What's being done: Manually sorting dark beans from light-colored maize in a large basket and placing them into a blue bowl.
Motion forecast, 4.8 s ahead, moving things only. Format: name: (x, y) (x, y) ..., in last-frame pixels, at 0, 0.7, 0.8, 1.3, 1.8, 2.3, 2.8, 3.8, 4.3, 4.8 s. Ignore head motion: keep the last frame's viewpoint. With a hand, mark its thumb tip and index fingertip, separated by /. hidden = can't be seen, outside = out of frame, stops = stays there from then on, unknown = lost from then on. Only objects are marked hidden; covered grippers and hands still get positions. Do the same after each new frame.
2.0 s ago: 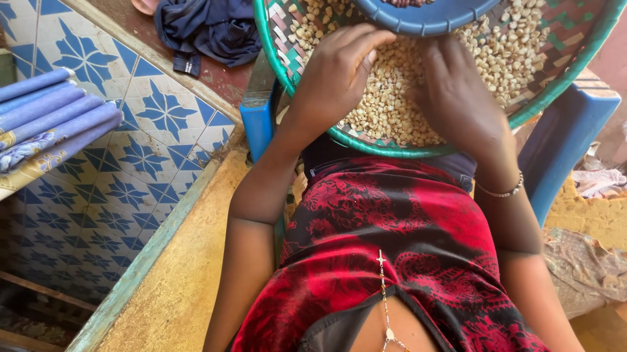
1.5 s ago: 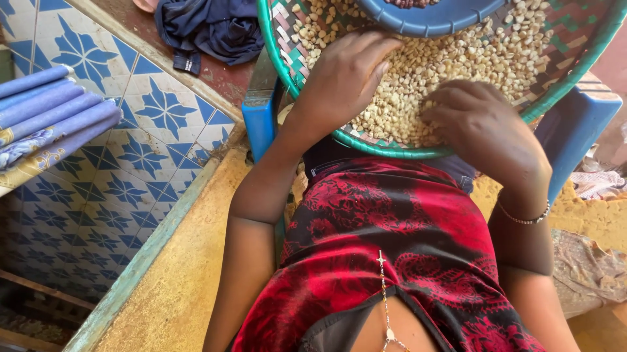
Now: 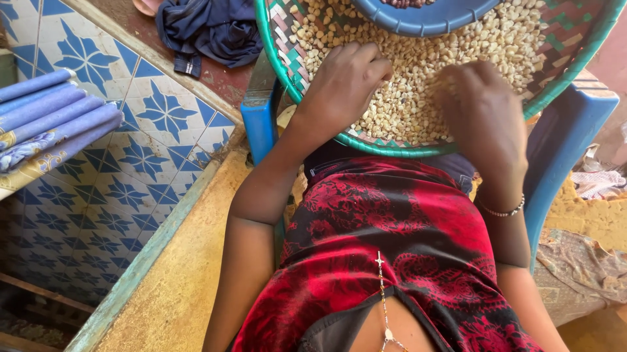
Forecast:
pale maize kernels: (421, 78) (432, 75) (432, 75) (429, 80) (433, 69) (430, 67) (431, 74) (421, 70) (416, 68) (429, 75)
left hand: (372, 73)/(380, 78) (363, 68)/(394, 57) (369, 68)/(393, 56) (367, 69)/(395, 51) (382, 49)/(396, 45) (378, 43)/(390, 39) (363, 33)/(374, 27) (358, 31)/(371, 23) stops
right hand: (445, 87)/(441, 78) (393, 133)/(375, 127) (400, 127)/(379, 125) (507, 75)/(473, 70) (394, 101)/(389, 97) (402, 100)/(397, 97) (359, 116)/(360, 109) (425, 95)/(416, 96) (424, 87)/(416, 80) (375, 120)/(368, 114)

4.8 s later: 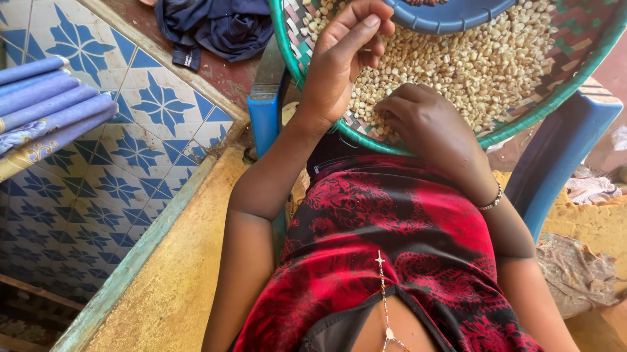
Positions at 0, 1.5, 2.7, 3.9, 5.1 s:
pale maize kernels: (441, 72) (433, 75) (446, 69) (451, 64) (439, 75)
left hand: (376, 23)/(387, 17) (375, 22)/(387, 16) (393, 31)/(404, 29) (393, 29)/(404, 27) (409, 52)/(421, 53)
right hand: (384, 116)/(377, 110) (456, 87)/(446, 91) (393, 100)/(394, 104) (405, 109)/(405, 105) (457, 90)/(456, 88)

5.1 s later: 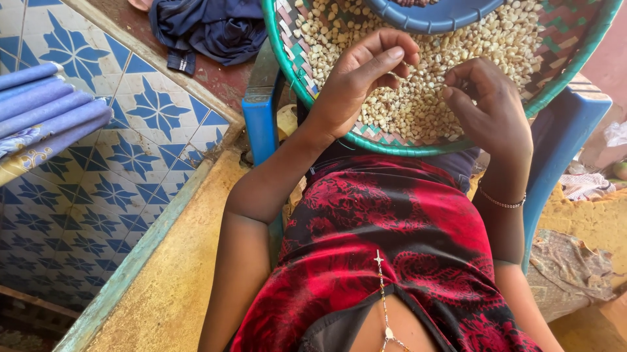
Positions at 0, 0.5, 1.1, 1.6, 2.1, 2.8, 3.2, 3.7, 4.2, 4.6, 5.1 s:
pale maize kernels: (429, 76) (414, 84) (414, 84) (406, 83) (422, 71) (426, 81) (431, 80) (425, 79) (432, 74) (429, 71) (423, 71)
small bunch of discolored kernels: hidden hidden hidden (370, 56) (360, 48) (357, 49) (358, 47) (357, 47) (354, 47) (354, 46) (366, 57)
left hand: (400, 54)/(411, 54) (395, 51)/(408, 49) (388, 40)/(414, 32) (355, 17)/(376, 11) (351, 15)/(369, 10) (342, 15)/(355, 14) (344, 14)/(357, 12) (341, 13)/(353, 11) (342, 14)/(352, 12) (340, 14)/(352, 12) (360, 22)/(375, 23)
right hand: (448, 91)/(448, 89) (439, 78)/(437, 77) (398, 88)/(389, 86) (405, 85)/(400, 64) (406, 98)/(395, 85) (434, 96)/(427, 48) (446, 97)/(434, 51) (477, 78)/(460, 52) (382, 141)/(367, 131) (429, 112)/(420, 102) (426, 95)/(417, 86)

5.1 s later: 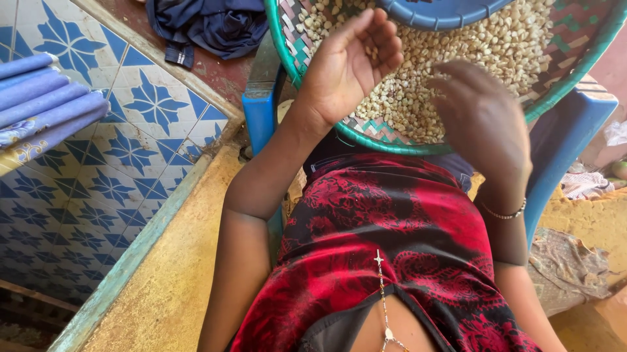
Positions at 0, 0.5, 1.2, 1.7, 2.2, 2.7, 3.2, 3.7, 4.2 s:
pale maize kernels: (431, 68) (438, 76) (445, 71) (441, 68) (429, 69) (421, 77) (417, 78) (435, 78) (435, 78)
small bunch of discolored kernels: (372, 53) (369, 55) (357, 38) (359, 40) (360, 40) (361, 41) (360, 42) (365, 48) (386, 66)
left hand: (367, 16)/(382, 17) (368, 21)/(384, 16) (343, 6)/(356, 5) (345, 8)/(358, 7) (346, 8)/(357, 7) (347, 8)/(358, 7) (347, 11)/(359, 8) (354, 14)/(369, 11) (376, 28)/(395, 29)
right hand: (434, 92)/(425, 83) (480, 76)/(480, 103) (360, 158)/(342, 119) (433, 106)/(420, 94) (440, 82)/(429, 85) (427, 56)/(423, 58) (422, 61)/(424, 66) (456, 71)/(464, 68) (488, 64)/(472, 58)

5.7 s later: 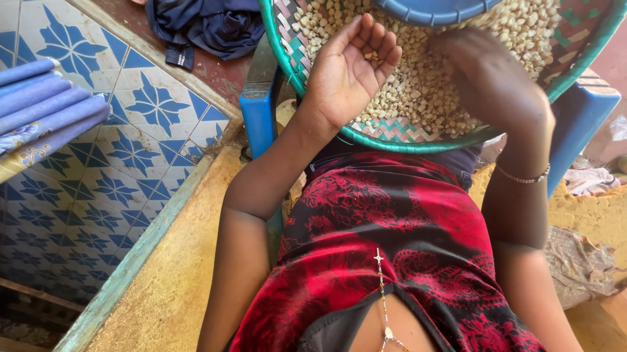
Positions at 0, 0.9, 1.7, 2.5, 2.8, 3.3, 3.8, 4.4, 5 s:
pale maize kernels: (429, 74) (444, 70) (412, 77) (408, 77) (408, 77) (408, 77) (407, 80) (407, 82) (405, 84)
small bunch of discolored kernels: (371, 56) (350, 34) stops
left hand: (358, 22)/(369, 21) (328, 2)/(342, 5) (328, 2)/(345, 4) outside outside/(344, 1) outside/(343, 2) outside/(344, 2) stops
right hand: (455, 59)/(430, 45) (360, 135)/(343, 96) (403, 63)/(403, 66) (406, 64)/(396, 53) (403, 64)/(398, 56) (402, 64)/(399, 57) (414, 62)/(410, 55) (405, 69)/(399, 62) (395, 59)/(392, 58)

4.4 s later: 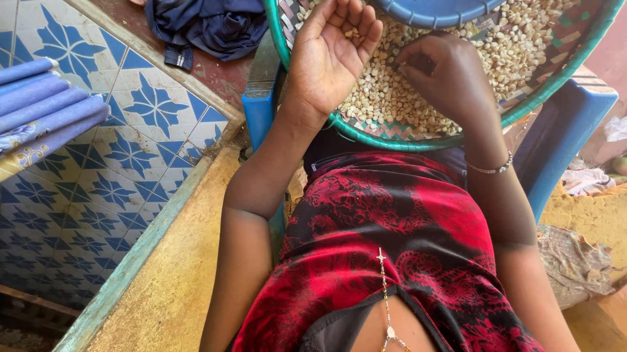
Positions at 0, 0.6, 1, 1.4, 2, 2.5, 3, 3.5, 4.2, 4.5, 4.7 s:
pale maize kernels: (408, 82) (405, 84) (401, 85) (401, 85) (442, 57) (453, 59) (427, 72) (428, 74) (434, 69) (447, 67) (448, 67)
right hand: (405, 70)/(400, 62) (395, 60)/(392, 58) (390, 70)/(389, 65) (390, 76)/(382, 71) (374, 78)/(376, 75) (382, 85)/(377, 78) (489, 61)/(488, 50) (496, 66)/(492, 52) (391, 130)/(412, 56) (362, 166)/(349, 108) (368, 170)/(349, 117)

